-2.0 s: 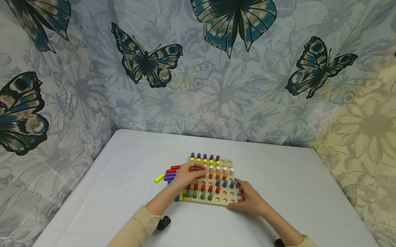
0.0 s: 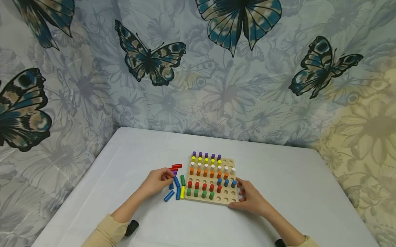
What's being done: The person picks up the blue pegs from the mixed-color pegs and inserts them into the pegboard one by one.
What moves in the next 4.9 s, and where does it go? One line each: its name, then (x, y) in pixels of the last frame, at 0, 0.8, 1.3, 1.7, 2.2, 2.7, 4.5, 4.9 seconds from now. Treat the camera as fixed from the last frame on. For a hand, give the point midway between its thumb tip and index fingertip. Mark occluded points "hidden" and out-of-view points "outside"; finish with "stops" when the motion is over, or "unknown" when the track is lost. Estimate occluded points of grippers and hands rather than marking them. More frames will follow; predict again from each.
blue wooden peg: (171, 186) (173, 180) (172, 181) (171, 181) (170, 182) (169, 182) (190, 171) (197, 171)
left hand: (179, 180) (180, 183) (178, 184) (177, 184) (177, 185) (176, 184) (197, 173) (204, 174)

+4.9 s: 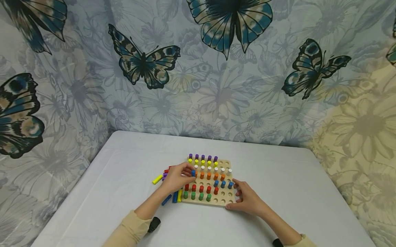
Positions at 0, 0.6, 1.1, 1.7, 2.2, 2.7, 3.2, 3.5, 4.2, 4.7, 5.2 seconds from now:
blue wooden peg: (194, 173) (202, 176) (208, 179) (209, 181) stops
left hand: (200, 175) (210, 178) (215, 181) (216, 183) (217, 183) (215, 180) (210, 175) (205, 173) (191, 173) (181, 176) (178, 181)

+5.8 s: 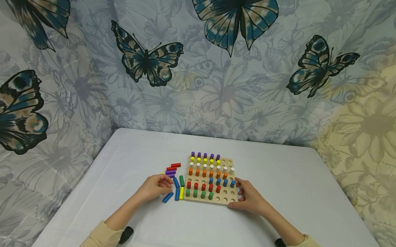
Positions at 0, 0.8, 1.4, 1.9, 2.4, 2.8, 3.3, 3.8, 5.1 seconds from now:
blue wooden peg: (168, 198) (170, 196) (171, 194) (170, 194) (171, 192) (171, 189) (172, 186) (175, 183) (191, 175)
left hand: (177, 187) (179, 195) (179, 196) (177, 196) (177, 194) (178, 191) (179, 188) (182, 184) (199, 176)

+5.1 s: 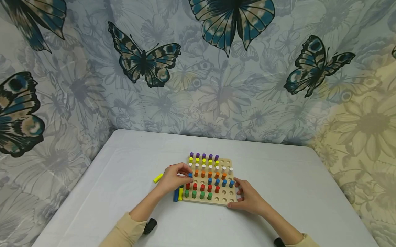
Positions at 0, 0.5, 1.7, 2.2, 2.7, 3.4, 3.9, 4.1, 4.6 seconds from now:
blue wooden peg: (190, 176) (195, 175) (202, 177) (203, 177) stops
left hand: (197, 176) (203, 176) (210, 179) (211, 180) (211, 180) (208, 177) (205, 173) (202, 172) (195, 170)

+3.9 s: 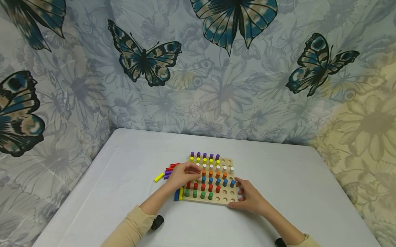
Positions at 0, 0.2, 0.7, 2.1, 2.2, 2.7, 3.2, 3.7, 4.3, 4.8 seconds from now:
blue wooden peg: (176, 182) (176, 182) (176, 182) (176, 182) (176, 182) (176, 180) (176, 182) (177, 179) (181, 176) (185, 173)
left hand: (206, 173) (203, 172) (195, 170) (179, 179) (180, 180) (184, 182) (182, 183) (183, 180) (187, 178) (191, 174)

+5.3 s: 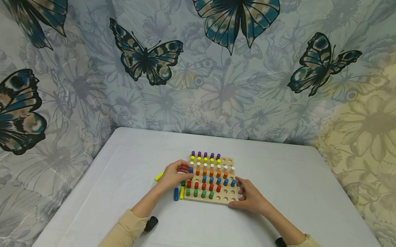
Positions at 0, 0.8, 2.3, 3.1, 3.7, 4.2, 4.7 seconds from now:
blue wooden peg: (191, 170) (199, 173) (198, 177) stops
left hand: (198, 171) (205, 175) (205, 178) (196, 176) (188, 182) (184, 186) (184, 190)

